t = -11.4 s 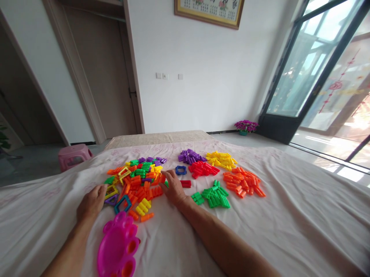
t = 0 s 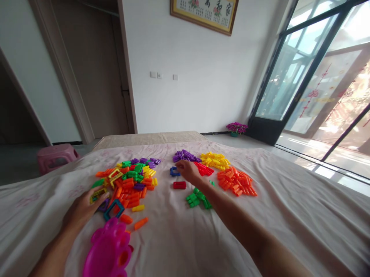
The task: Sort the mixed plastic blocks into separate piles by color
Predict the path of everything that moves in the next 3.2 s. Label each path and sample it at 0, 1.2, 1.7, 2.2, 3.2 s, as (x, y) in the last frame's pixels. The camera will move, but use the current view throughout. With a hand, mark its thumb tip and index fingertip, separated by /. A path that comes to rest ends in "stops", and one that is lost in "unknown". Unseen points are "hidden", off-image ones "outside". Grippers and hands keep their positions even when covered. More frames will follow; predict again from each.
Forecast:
yellow plastic block: (155, 182) (155, 182) (155, 182) (155, 182) (211, 155)
right hand: (180, 168)/(176, 165) (228, 166)/(226, 163) (211, 168)/(206, 164) (159, 188)/(154, 184) (210, 157)/(209, 152)

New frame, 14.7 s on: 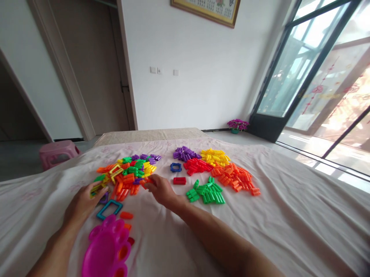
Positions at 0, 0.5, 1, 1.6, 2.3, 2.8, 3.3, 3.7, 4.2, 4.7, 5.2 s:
orange plastic block: (143, 184) (195, 165) (234, 163) hidden hidden hidden hidden hidden hidden hidden hidden
orange plastic block: (127, 215) (127, 215) (127, 215) (127, 215) (140, 202) (173, 174) (229, 164) hidden hidden hidden hidden
right hand: (144, 184)/(147, 186) (194, 161)/(195, 163) (231, 162)/(233, 160) (152, 207)/(141, 202) (144, 205)/(135, 204) (178, 174)/(173, 173) (230, 164)/(228, 159) (215, 168)/(217, 164) (218, 168)/(220, 166) (220, 166)/(219, 165) (221, 164)/(221, 168)

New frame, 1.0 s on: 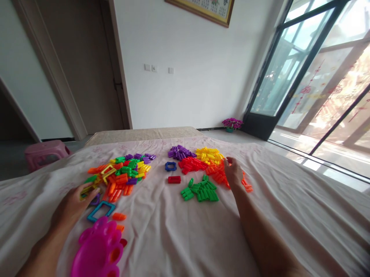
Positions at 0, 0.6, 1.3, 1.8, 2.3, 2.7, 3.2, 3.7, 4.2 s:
orange plastic block: (119, 216) (119, 216) (133, 202) (168, 173) (223, 162) hidden hidden hidden hidden
right hand: (225, 160)/(227, 158) (146, 207)/(135, 202) (138, 205)/(129, 205) (172, 173)/(167, 173) (224, 162)/(222, 157) (209, 166)/(211, 162) (213, 166)/(214, 165) (215, 164)/(214, 163) (215, 162)/(216, 166)

